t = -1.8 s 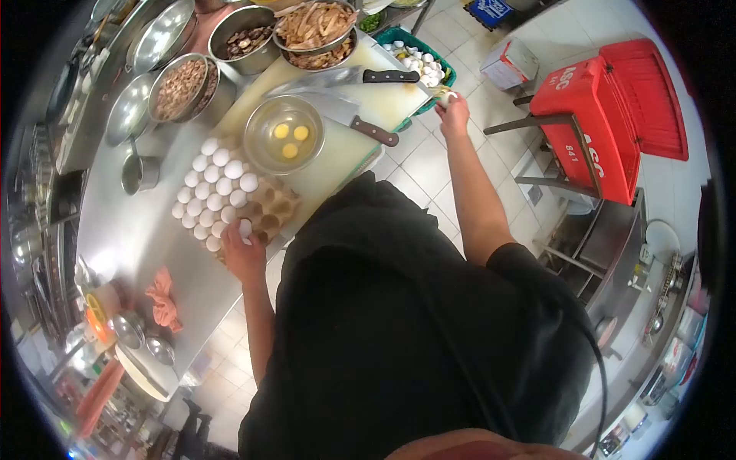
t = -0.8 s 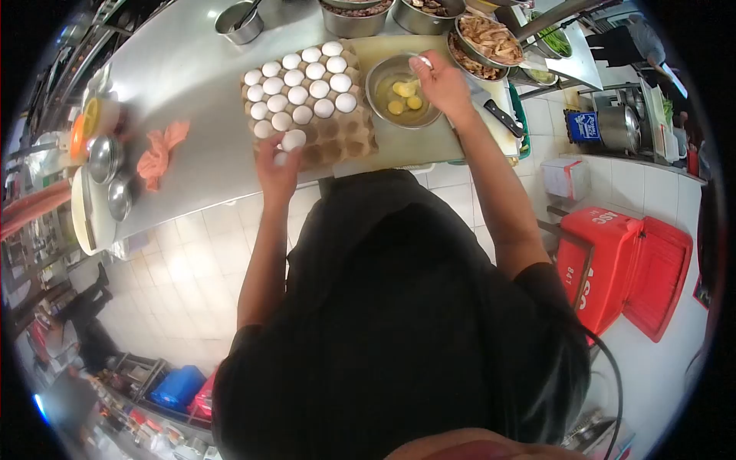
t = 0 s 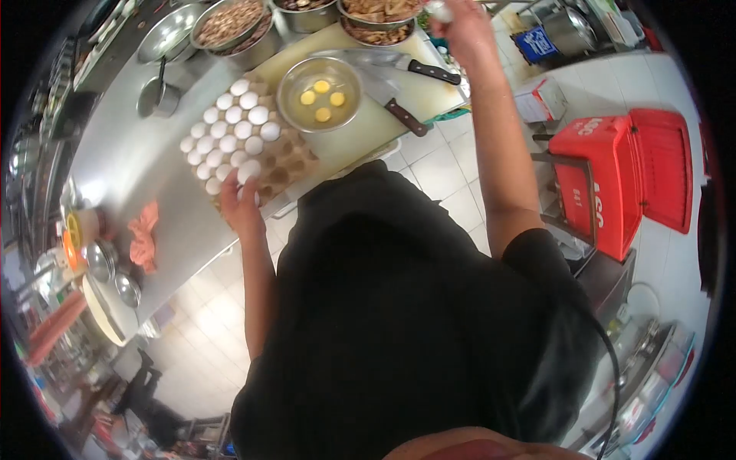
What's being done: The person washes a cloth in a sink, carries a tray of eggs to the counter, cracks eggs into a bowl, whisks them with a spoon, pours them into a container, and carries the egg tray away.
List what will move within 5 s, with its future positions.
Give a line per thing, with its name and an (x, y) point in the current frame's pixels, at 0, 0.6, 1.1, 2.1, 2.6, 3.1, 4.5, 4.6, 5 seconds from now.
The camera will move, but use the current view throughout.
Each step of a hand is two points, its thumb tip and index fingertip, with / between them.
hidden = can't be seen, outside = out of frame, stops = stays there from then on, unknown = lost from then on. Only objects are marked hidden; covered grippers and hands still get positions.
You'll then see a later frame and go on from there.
white egg: (248, 171) (290, 144) (465, 84) (437, 63) (303, 61) (462, 24) hidden hidden hidden
white egg: hidden (245, 182) (242, 184) (236, 189) (224, 201) (229, 193) (506, 111) (523, 123) (496, 118)
white egg: (241, 194) (284, 174) (255, 177) hidden hidden (238, 216) (222, 203) (209, 216) (202, 218)
left hand: (252, 178)/(238, 169) (288, 155)/(278, 138) (272, 166)/(259, 156) (243, 192)/(227, 185) (227, 200)/(217, 199) (226, 202)/(219, 194) (233, 188)/(218, 184) (220, 204)/(203, 200) (211, 207)/(196, 204)
right hand: outside (392, 91)/(392, 65) (460, 92)/(463, 78) (423, 67)/(431, 52) (297, 65)/(302, 57) (469, 14)/(461, 13) (506, 109)/(510, 99) (523, 121)/(529, 114) (494, 113)/(500, 111)

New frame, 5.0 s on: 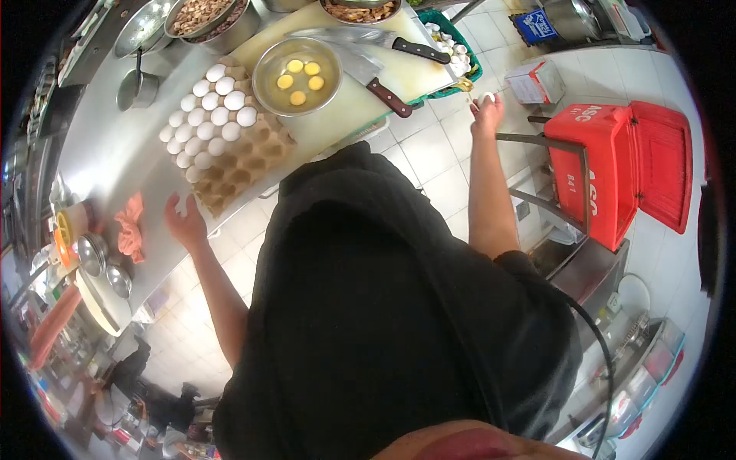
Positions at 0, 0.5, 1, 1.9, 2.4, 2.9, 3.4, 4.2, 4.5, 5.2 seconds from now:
white egg: (486, 100) (455, 63) (288, 58) (447, 21) (517, 9) hidden hidden hidden hidden hidden
white egg: (193, 174) (193, 174) (192, 173) (193, 175) (177, 178) (272, 130) (483, 82) (467, 48) (303, 56) (537, 20)
white egg: (182, 208) (185, 203) (189, 189) (190, 188) hidden hidden hidden hidden hidden (222, 186)
left hand: (190, 197)/(175, 195) (193, 194)/(177, 191) (196, 180)/(184, 174) (197, 183)/(185, 171) (184, 184)/(173, 179) (267, 145)/(260, 129) (211, 160)/(196, 155) (207, 164)/(197, 165) (200, 169)/(190, 170) (214, 168)/(208, 162)
right hand: (485, 95)/(492, 92) (443, 62)/(451, 53) (281, 70)/(289, 51) (449, 11)/(443, 3) (514, 8)/(527, 11) (314, 134)/(292, 101) (483, 79)/(488, 74) (467, 42)/(464, 33) (296, 66)/(304, 50) (524, 10)/(539, 14)

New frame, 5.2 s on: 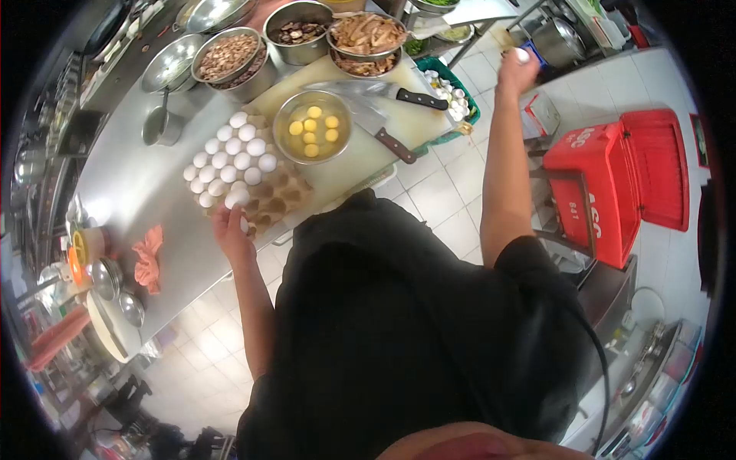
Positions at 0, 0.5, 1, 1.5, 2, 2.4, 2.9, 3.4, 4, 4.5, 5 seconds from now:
white egg: (237, 199) (308, 160) (475, 113) (469, 129) (476, 114) (319, 103) (322, 103) (503, 43) hidden hidden hidden
white egg: (239, 187) (239, 187) (239, 187) (240, 188) (234, 191) (232, 185) (245, 190) (267, 161) (326, 153) (501, 123) (474, 122)
white egg: (244, 224) (292, 193) (238, 204) hidden hidden hidden hidden (267, 190) (316, 178) hidden hidden
left hand: (237, 207)/(231, 201) (297, 172)/(291, 162) (249, 194)/(234, 189) (245, 191)/(231, 185) (236, 195)/(226, 192) (233, 192)/(224, 186) (246, 198)/(237, 190) (263, 169)/(257, 161) (321, 158)/(316, 147) (256, 179)/(242, 172) (259, 179)/(245, 172)
right hand: (507, 48)/(520, 49) (344, 160)/(337, 132) (474, 112)/(479, 106) (475, 124)/(476, 122) (477, 108)/(475, 102) (319, 103)/(325, 90) (321, 94)/(322, 99) (500, 45)/(514, 45) (331, 165)/(315, 142) (496, 119)/(501, 115) (478, 114)/(473, 109)

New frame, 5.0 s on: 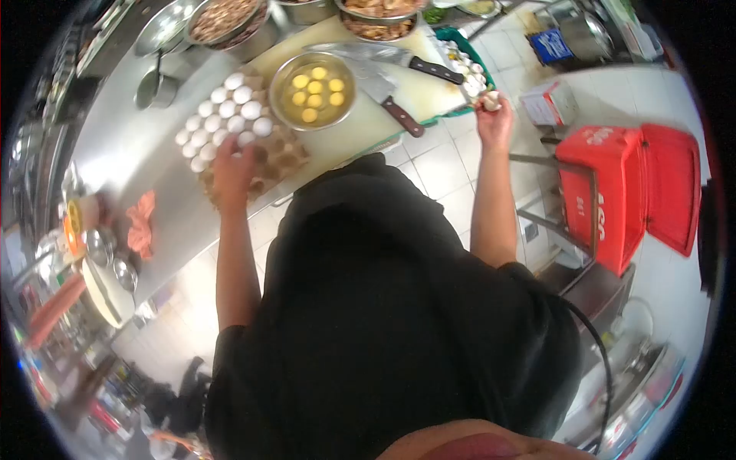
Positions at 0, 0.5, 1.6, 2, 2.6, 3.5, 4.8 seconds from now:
white egg: (491, 101) (312, 65) hidden hidden hidden hidden hidden
white egg: (245, 139) (238, 144) (332, 130) (511, 105) (475, 77) (330, 54) hidden
white egg: (262, 127) (262, 127) (262, 127) (262, 127) (262, 127) (251, 137) (382, 110)
left hand: (252, 145)/(238, 137) (238, 150)/(227, 143) (321, 137)/(317, 124) (262, 137)/(246, 125) (267, 133)/(254, 123) (250, 148)/(240, 139) (334, 132)/(332, 121)
right hand: (497, 94)/(492, 88) (305, 72)/(313, 58) (333, 143)/(320, 119) (509, 102)/(514, 101) (465, 75)/(469, 66) (330, 36)/(320, 45) (382, 120)/(382, 97)

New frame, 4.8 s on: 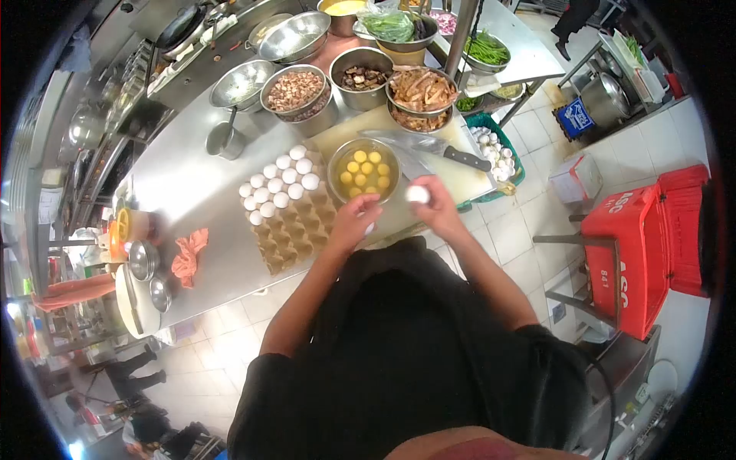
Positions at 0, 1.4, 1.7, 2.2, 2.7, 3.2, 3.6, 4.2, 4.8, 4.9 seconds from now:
white egg: (417, 194) (387, 156) (352, 146) (417, 148) hidden hidden hidden hidden hidden hidden
white egg: (368, 228) (325, 231) (314, 240) (321, 229) (349, 209) (400, 207) (527, 202) (473, 161) (355, 127) (363, 142)
left hand: (378, 210)/(377, 200) (321, 211)/(326, 208) (308, 221)/(313, 218) (313, 214)/(320, 211) (342, 197)/(349, 194) (384, 197)/(387, 189) (344, 214)/(348, 207) (316, 225)/(320, 217) (266, 249)/(271, 242) (262, 251)/(267, 244)
right hand: (416, 203)/(418, 183) (380, 161)/(388, 149) (342, 156)/(350, 140) (413, 136)/(411, 133) (531, 126)/(550, 121) (400, 213)/(401, 194) (524, 194)/(532, 192) (471, 160)/(469, 151) (341, 137)/(349, 129) (352, 138)/(355, 136)

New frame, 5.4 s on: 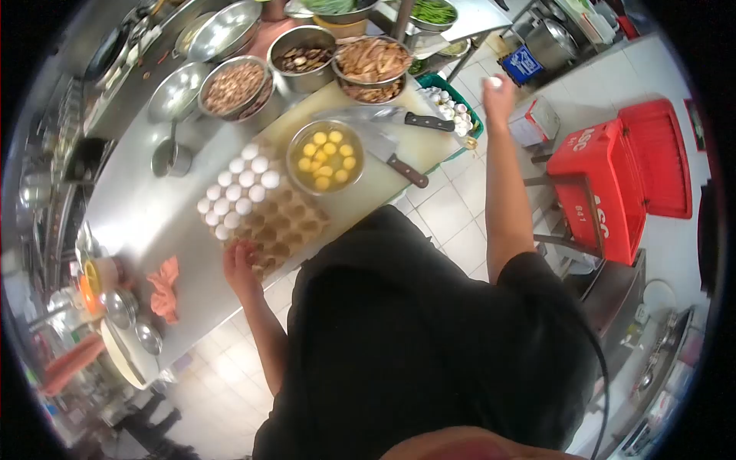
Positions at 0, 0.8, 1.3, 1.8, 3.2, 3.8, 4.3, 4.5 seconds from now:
metal spoon: hidden hidden (423, 53) (419, 57) (353, 163) (348, 161) (353, 154) (347, 156)
left hand: (241, 247)/(239, 239) (306, 198)/(301, 191) (297, 199)/(294, 193) (290, 195)/(290, 188) (228, 253)/(227, 248) (228, 253)/(219, 251) stops
right hand: (477, 81)/(488, 76) (411, 41)/(413, 48) (429, 60)/(431, 64) (424, 64)/(424, 67) (372, 158)/(367, 159) (374, 166)/(369, 169) (372, 161)/(367, 162) (369, 161)/(363, 166)

